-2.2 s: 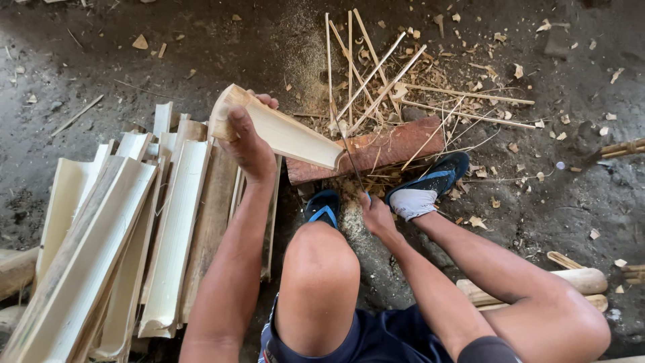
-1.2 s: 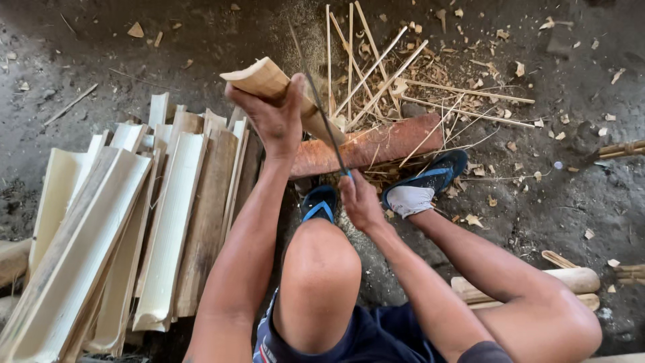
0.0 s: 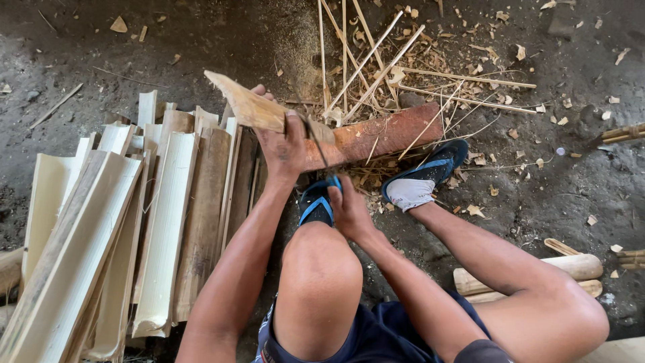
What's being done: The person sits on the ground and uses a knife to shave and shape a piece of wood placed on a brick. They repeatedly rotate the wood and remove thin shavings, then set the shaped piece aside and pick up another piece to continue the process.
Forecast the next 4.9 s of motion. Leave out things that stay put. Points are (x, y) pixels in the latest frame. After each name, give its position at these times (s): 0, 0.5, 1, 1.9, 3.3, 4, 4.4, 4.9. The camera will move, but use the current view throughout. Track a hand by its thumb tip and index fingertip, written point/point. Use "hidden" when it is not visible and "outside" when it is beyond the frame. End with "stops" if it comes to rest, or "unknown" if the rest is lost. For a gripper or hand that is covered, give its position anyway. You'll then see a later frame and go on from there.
long knife with blue handle: (322, 156) (346, 164) (335, 159) (357, 159) (316, 120) (332, 154) (322, 134) (315, 146)
split bamboo piece: (272, 113) (265, 129) (258, 137) (244, 118) (291, 232) (290, 228) (226, 182) (222, 162)
left hand: (290, 117)/(260, 96) (278, 137)/(257, 116) (268, 137)/(247, 122) (244, 113)/(199, 113) (304, 170)/(317, 180) (306, 173)/(317, 183) (283, 157)/(277, 159) (285, 149)/(277, 149)
right hand: (335, 193)/(337, 188) (345, 175)/(351, 181) (341, 180)/(348, 182) (361, 202)/(368, 196) (327, 172)/(336, 161) (337, 180)/(347, 178) (337, 178)/(345, 166) (330, 176)/(337, 168)

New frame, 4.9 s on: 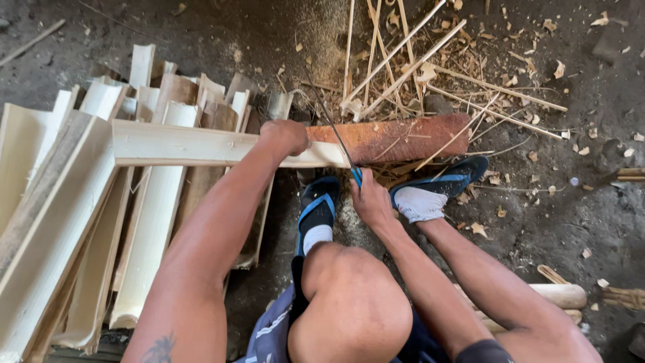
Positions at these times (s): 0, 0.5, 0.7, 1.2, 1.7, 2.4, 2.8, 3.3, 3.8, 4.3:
long knife with blue handle: (341, 143) (354, 138) (362, 135) (370, 124) (367, 127) (360, 117) (364, 106) (367, 123) (366, 141) (372, 122)
split bamboo piece: (232, 148) (252, 200) (291, 205) (315, 206) (315, 209) (310, 212) (314, 204) (314, 204) (324, 202) (259, 135)
left hand: (306, 142)/(295, 139) (297, 185)/(288, 176) (312, 185)/(313, 175) (329, 204)/(327, 176) (332, 205)/(332, 177) (331, 200)/(330, 170) (326, 201)/(326, 172) (332, 191)/(331, 162) (340, 202)/(345, 170) (298, 140)/(327, 129)
right hand: (352, 180)/(361, 172) (359, 183)/(367, 180) (362, 181)/(369, 180) (361, 174)/(371, 171) (359, 174)/(368, 167) (361, 168)/(370, 164) (370, 167)/(379, 169) (376, 162)/(382, 158) (378, 179)/(376, 168) (386, 166)/(394, 160)

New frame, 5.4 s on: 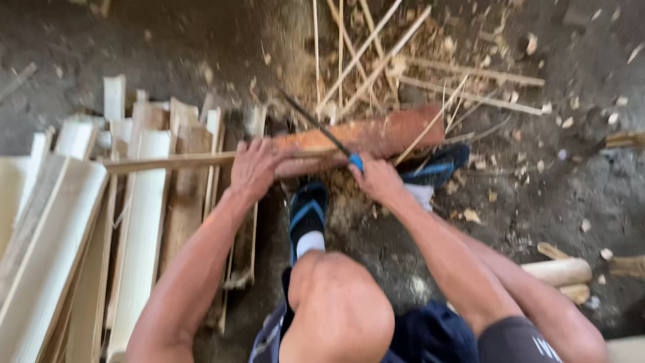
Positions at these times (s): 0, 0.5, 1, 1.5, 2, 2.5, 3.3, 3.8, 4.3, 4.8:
long knife with blue handle: (331, 136) (336, 122) (334, 138) (342, 148) (355, 141) (339, 150) (332, 156) (333, 154) (332, 127) (331, 130)
split bamboo piece: (227, 158) (222, 154) (240, 190) (280, 189) (281, 176) (217, 111) (209, 115) (212, 122) (258, 204) (268, 220)
left hand: (268, 161)/(296, 146) (262, 153)/(292, 141) (281, 170)/(295, 144) (294, 193)/(285, 158) (292, 199)/(265, 162) (286, 143)/(262, 106) (280, 146)/(255, 113) (279, 146)/(256, 117) (310, 179)/(283, 160) (314, 185)/(284, 171)
right hand: (351, 165)/(362, 160) (355, 160)/(366, 161) (344, 168)/(351, 165) (348, 186)/(354, 190) (355, 188)/(363, 189) (351, 192)/(359, 186) (335, 172)/(344, 168) (337, 171)/(348, 166) (341, 176)/(351, 169) (338, 177)/(349, 172)

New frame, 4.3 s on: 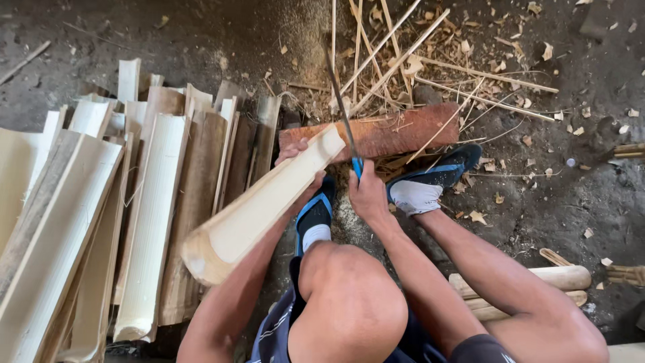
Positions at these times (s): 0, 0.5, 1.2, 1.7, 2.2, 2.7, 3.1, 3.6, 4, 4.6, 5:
long knife with blue handle: (347, 123) (346, 126) (343, 142) (348, 129) (340, 140) (348, 128) (347, 120) (355, 122) (345, 156) (386, 122) (371, 113)
split bamboo piece: (272, 197) (279, 214) (280, 212) (228, 150) (226, 142) (223, 136) (229, 137) (241, 169) (254, 170) (286, 208) (305, 209)
left hand: (324, 174)/(299, 154) (327, 180)/(298, 166) (331, 183)/(301, 166) (275, 146)/(253, 142) (277, 140)/(253, 135) (278, 133)/(257, 130) (285, 141)/(278, 139) (280, 150)/(285, 152) (292, 169)/(294, 178) (309, 201)/(308, 167) (312, 212)/(309, 181)
right hand: (352, 173)/(362, 166) (351, 174)/(361, 169) (351, 176)/(360, 173) (365, 176)/(372, 168) (363, 177)/(370, 170) (365, 168)/(376, 164) (360, 161)/(370, 159) (363, 171)/(370, 174) (346, 181)/(355, 176) (367, 174)/(377, 171) (362, 169)/(371, 168)

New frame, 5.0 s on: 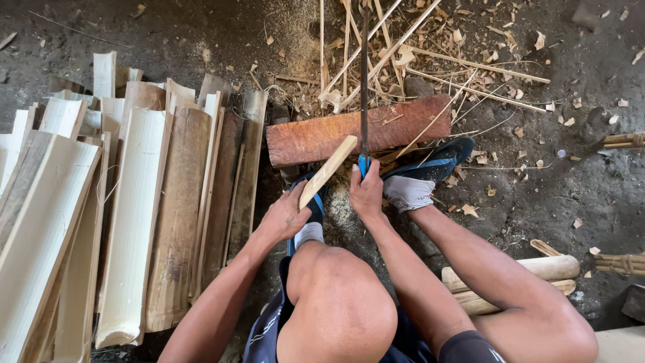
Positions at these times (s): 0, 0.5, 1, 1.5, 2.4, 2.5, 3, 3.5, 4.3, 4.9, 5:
long knife with blue handle: (364, 109) (356, 111) (343, 101) (335, 116) (347, 153) (347, 154) (345, 143) (347, 140) (354, 139) (346, 163) (346, 163)
split bamboo piece: (297, 207) (294, 209) (292, 206) (289, 210) (290, 191) (289, 193) (291, 213) (295, 210) (295, 163) (574, 185) (636, 246)
left hand: (305, 210)/(302, 178) (305, 208)/(301, 176) (298, 211)/(297, 178) (297, 213)/(298, 179) (303, 208)/(284, 165) (304, 207)/(282, 165) (295, 206)/(305, 201) (300, 210)/(303, 200) (298, 177)/(290, 147) (554, 203)/(576, 172) (605, 270)/(619, 245)
right hand: (355, 165)/(365, 164) (350, 165)/(360, 166) (351, 160)/(362, 151) (353, 162)/(363, 145) (346, 182)/(350, 184) (345, 186)/(348, 190) (346, 188)/(347, 186) (344, 168)/(353, 169) (358, 194)/(369, 184) (480, 286)/(554, 259) (549, 326)/(591, 287)

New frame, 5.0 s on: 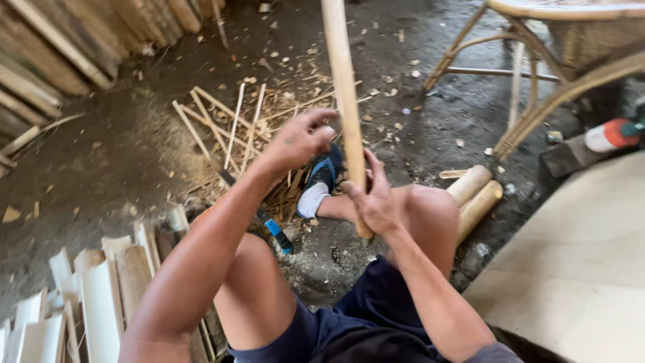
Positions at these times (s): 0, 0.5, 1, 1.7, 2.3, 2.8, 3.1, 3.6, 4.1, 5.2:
long knife with blue handle: (252, 206) (252, 206) (252, 206) (252, 206) (252, 206) (252, 206) (244, 180) (202, 137) (163, 137) (163, 139)
split bamboo piece: (348, 111) (481, 153) (467, 189) (452, 173) stops
split bamboo piece: (103, 321) (103, 321) (103, 321) (103, 321) (103, 321) (89, 351) (57, 177) (168, 168) (197, 169) (208, 174)
left hand: (330, 132)/(337, 117) (447, 157)/(456, 141) (444, 160)/(449, 146) (278, 160)/(281, 144) (127, 298)/(108, 293) (82, 291)/(76, 290) (119, 208)/(34, 202) (206, 179)/(148, 146) (227, 191)/(175, 144) (235, 195)/(183, 158)
right hand: (344, 183)/(362, 148) (441, 187)/(464, 185) (430, 193)/(463, 197) (288, 157)/(283, 141) (179, 258)/(179, 256) (190, 234)/(191, 231) (262, 213)/(270, 201) (240, 182)/(232, 162) (229, 198)/(217, 172) (241, 196)/(247, 180)

